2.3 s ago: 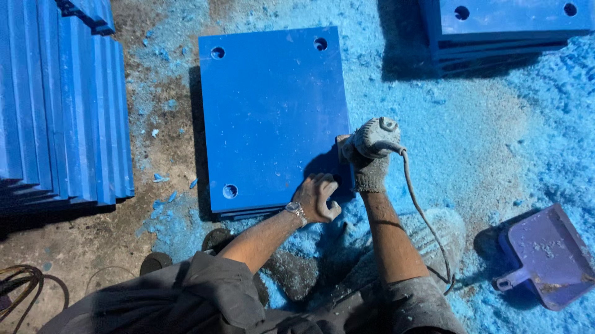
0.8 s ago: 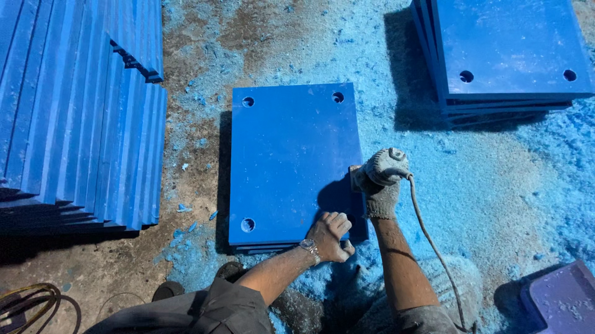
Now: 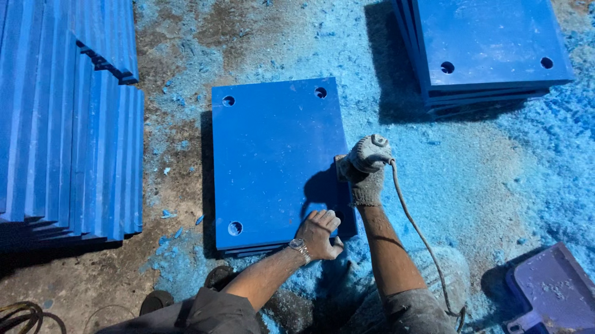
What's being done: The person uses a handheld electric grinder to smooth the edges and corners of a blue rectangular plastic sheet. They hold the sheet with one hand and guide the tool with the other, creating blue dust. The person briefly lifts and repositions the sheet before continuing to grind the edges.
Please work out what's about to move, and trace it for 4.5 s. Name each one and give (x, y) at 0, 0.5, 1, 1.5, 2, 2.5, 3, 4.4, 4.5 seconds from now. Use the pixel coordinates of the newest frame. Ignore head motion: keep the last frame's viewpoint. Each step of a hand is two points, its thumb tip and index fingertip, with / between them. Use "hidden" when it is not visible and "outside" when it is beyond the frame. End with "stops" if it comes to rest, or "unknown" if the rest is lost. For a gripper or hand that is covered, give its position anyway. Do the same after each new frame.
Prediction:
gray corded electric grinder: (365, 157) (365, 152) (364, 149) (363, 147) (364, 147) (372, 192) (375, 219) (377, 214) (377, 214)
blue plastic sheet with four corner holes: (281, 162) (281, 163) (280, 165) (280, 165) (281, 167) (285, 196) (286, 211) stops
left hand: (337, 245)/(336, 223) (337, 247)/(337, 222) (338, 245)/(337, 224) (337, 245)/(338, 227) (338, 246)/(339, 231) (343, 288)/(341, 273) (322, 228)/(317, 230) (319, 183)/(313, 132) (319, 183)/(313, 132)
right hand: (351, 160)/(356, 162) (350, 156)/(355, 156) (345, 156)/(353, 155) (346, 153)/(353, 151) (343, 157)/(350, 154) (356, 196)/(360, 193) (356, 226)/(363, 218) (354, 216)/(361, 211) (352, 215)/(360, 211)

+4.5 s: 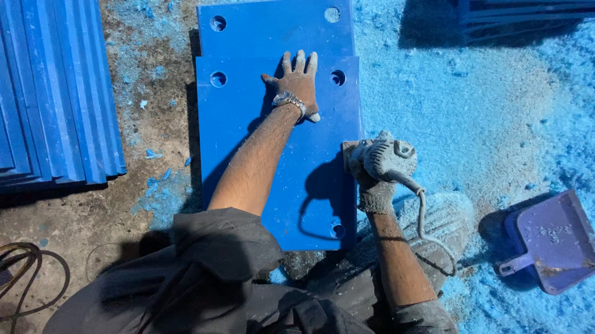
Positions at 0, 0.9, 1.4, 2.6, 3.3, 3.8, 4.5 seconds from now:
gray corded electric grinder: (382, 159) (383, 151) (383, 146) (385, 133) (386, 125) (387, 120) (388, 112)
right hand: (353, 159)/(363, 155) (356, 152)/(367, 146) (355, 151)/(367, 141) (363, 135)/(369, 127) (360, 130)/(372, 121) (360, 123)/(374, 115) (357, 118)/(373, 108)

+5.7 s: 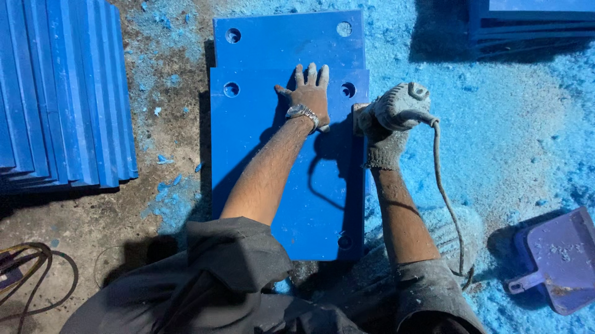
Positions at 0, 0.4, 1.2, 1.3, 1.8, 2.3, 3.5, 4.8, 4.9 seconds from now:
gray corded electric grinder: (396, 109) (398, 103) (399, 95) (399, 94) (400, 87) (401, 83) (403, 68) (396, 56) (396, 54)
right hand: (364, 117)/(381, 106) (369, 112)/(384, 100) (368, 104)/(383, 93) (367, 103)/(385, 91) (367, 97)/(384, 87) (371, 91)/(386, 85) (371, 81)/(385, 74) (360, 68)/(382, 60) (362, 66)/(387, 55)

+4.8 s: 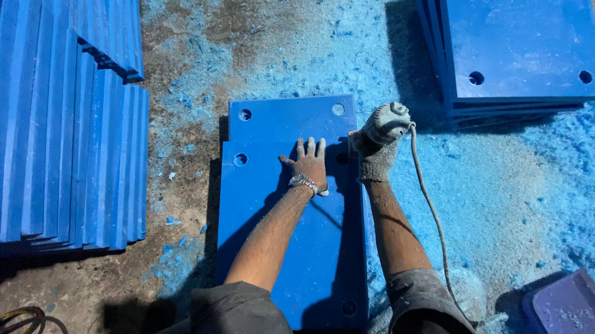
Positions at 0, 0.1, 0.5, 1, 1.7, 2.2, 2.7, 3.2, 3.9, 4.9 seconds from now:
gray corded electric grinder: (382, 127) (381, 126) (382, 122) (389, 174) (387, 132) (422, 179) (463, 260) (451, 262) (417, 248) (397, 255)
blue plastic sheet with four corner holes: (292, 230) (292, 230) (292, 232) (292, 226) (294, 228) (289, 231) (290, 225) (282, 195) (286, 180) (292, 184)
left hand: (327, 193)/(322, 140) (326, 193)/(321, 140) (326, 195)/(321, 142) (327, 193)/(323, 140) (329, 197)/(324, 144) (344, 194)/(335, 155) (372, 224)/(363, 181) (333, 279)/(364, 237) (342, 255)/(351, 237) (337, 250)/(362, 239)
right hand: (352, 137)/(370, 130) (353, 136)/(374, 126) (355, 133)/(373, 123) (366, 175)/(372, 168) (363, 139)/(376, 133) (423, 184)/(427, 167) (469, 267)/(468, 244) (447, 266)/(463, 247) (404, 254)/(409, 247) (379, 262)/(384, 257)

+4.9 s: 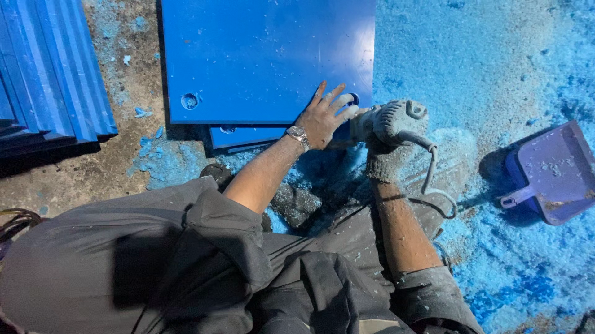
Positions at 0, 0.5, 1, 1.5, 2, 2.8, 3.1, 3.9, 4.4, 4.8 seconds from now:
gray corded electric grinder: (391, 123) (388, 123) (389, 122) (392, 124) (393, 124) (392, 116) (392, 114) (393, 107) (394, 100) (394, 97)
left hand: (327, 122)/(355, 107) (321, 118)/(353, 108) (321, 118)/(356, 105) (321, 121)/(344, 103) (326, 123)/(342, 109) (327, 132)/(343, 107) (329, 133)/(343, 108) (354, 144)/(343, 110) (351, 145)/(342, 105) (349, 147)/(341, 109)
right hand: (371, 132)/(377, 126) (368, 131)/(374, 125) (367, 128)/(374, 123) (368, 131)/(374, 125) (367, 130)/(374, 124) (366, 124)/(374, 118) (366, 121)/(374, 114) (367, 111)/(374, 106) (364, 106)/(377, 96) (368, 99)/(376, 91)

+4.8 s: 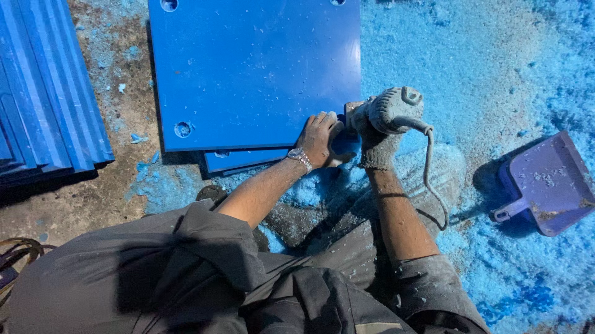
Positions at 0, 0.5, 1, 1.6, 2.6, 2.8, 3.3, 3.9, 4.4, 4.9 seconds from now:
gray corded electric grinder: (388, 111) (389, 105) (390, 100) (391, 93) (394, 83) (394, 80) (395, 74) (396, 68) (396, 63) (394, 55)
left hand: (347, 161)/(337, 126) (345, 161)/(334, 114) (343, 159)/(331, 115) (347, 160)/(342, 127) (349, 163)/(343, 130) (348, 162)/(344, 129) (347, 162)/(341, 131) (347, 164)/(341, 132) (344, 166)/(337, 142) (348, 168)/(340, 141)
right hand: (363, 115)/(371, 106) (362, 110)/(373, 104) (364, 105)/(373, 100) (366, 99)/(374, 92) (368, 88)/(373, 82) (369, 87)/(373, 82) (371, 83)/(374, 80) (370, 77)/(377, 71) (370, 71)/(377, 66) (370, 64)/(376, 60)

